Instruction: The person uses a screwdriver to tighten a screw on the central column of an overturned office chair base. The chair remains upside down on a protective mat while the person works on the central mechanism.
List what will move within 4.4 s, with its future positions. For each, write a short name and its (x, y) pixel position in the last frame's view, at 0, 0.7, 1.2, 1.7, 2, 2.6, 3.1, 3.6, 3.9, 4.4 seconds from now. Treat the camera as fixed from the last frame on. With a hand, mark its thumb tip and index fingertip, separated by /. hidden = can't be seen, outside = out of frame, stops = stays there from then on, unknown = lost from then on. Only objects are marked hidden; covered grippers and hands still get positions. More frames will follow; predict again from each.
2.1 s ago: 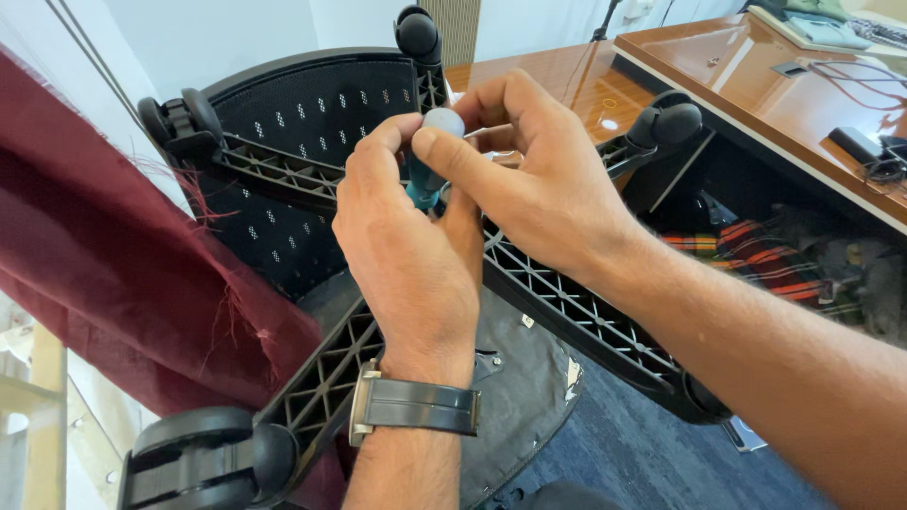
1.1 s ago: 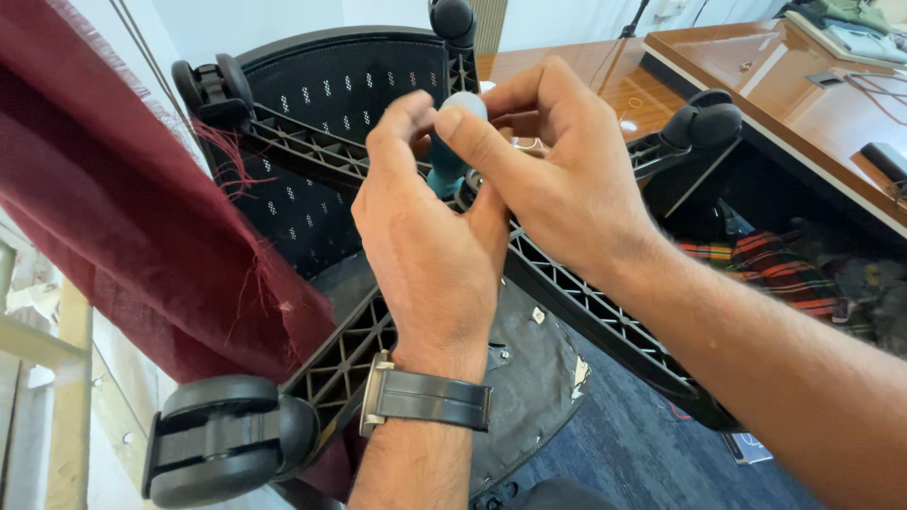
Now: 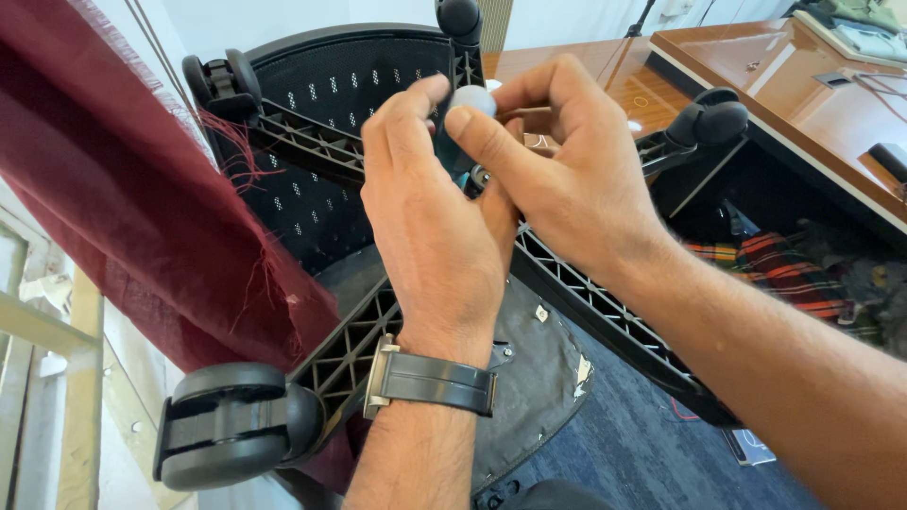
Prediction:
left hand: (511, 138)/(434, 89) (512, 145)/(439, 92) (505, 141)/(444, 95) (507, 140)/(449, 107) (505, 139)/(451, 108) (503, 138)/(446, 97) (492, 144)/(439, 101) (492, 140)/(448, 98) (499, 143)/(416, 97) (495, 135)/(437, 99)
right hand: (466, 124)/(490, 104) (459, 115)/(474, 95) (455, 112)/(481, 93) (467, 115)/(493, 106) (469, 125)/(470, 113) (462, 103)/(476, 100) (452, 105)/(480, 95) (451, 114)/(479, 100) (442, 122)/(456, 91) (451, 114)/(480, 96)

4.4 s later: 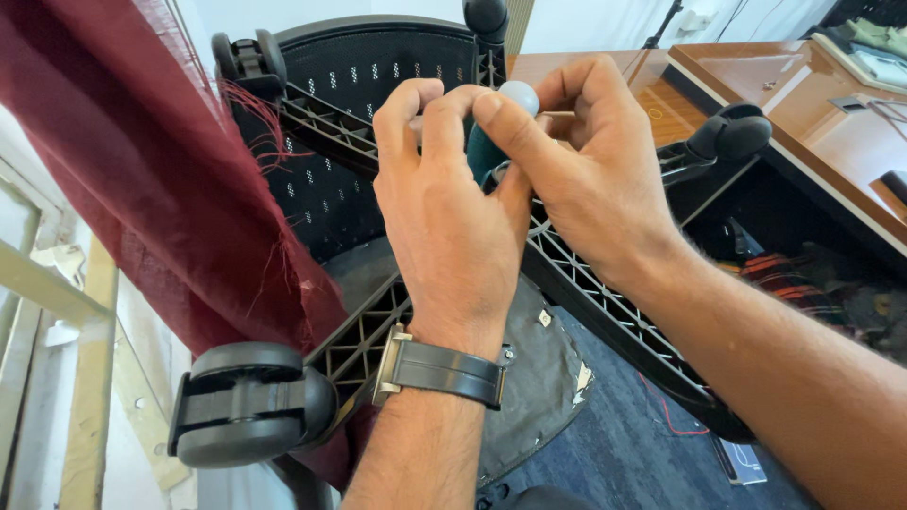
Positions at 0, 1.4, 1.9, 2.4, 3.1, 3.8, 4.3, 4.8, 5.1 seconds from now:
right hand: (490, 104)/(519, 89) (504, 90)/(512, 87) (505, 102)/(496, 76) (488, 97)/(499, 50) (496, 119)/(505, 61) (509, 113)/(506, 79) (495, 113)/(527, 114) (501, 105)/(498, 89) (496, 127)/(491, 83)

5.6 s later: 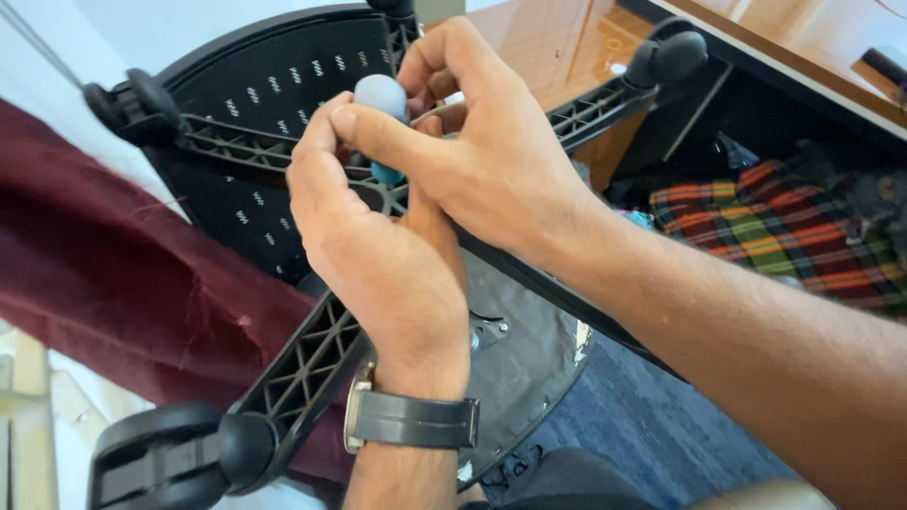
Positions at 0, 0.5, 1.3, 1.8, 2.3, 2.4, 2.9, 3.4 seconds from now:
left hand: (427, 138)/(348, 106) (406, 128)/(346, 84) (417, 131)/(361, 95) (406, 131)/(338, 99) (419, 137)/(345, 102) (422, 144)/(349, 111) (418, 134)/(353, 111) (410, 133)/(343, 109)
right hand: (355, 126)/(395, 89) (359, 125)/(392, 93) (365, 131)/(412, 99) (360, 117)/(374, 88) (358, 116)/(406, 101) (358, 108)/(403, 96) (368, 105)/(396, 88) (375, 99)/(389, 84)

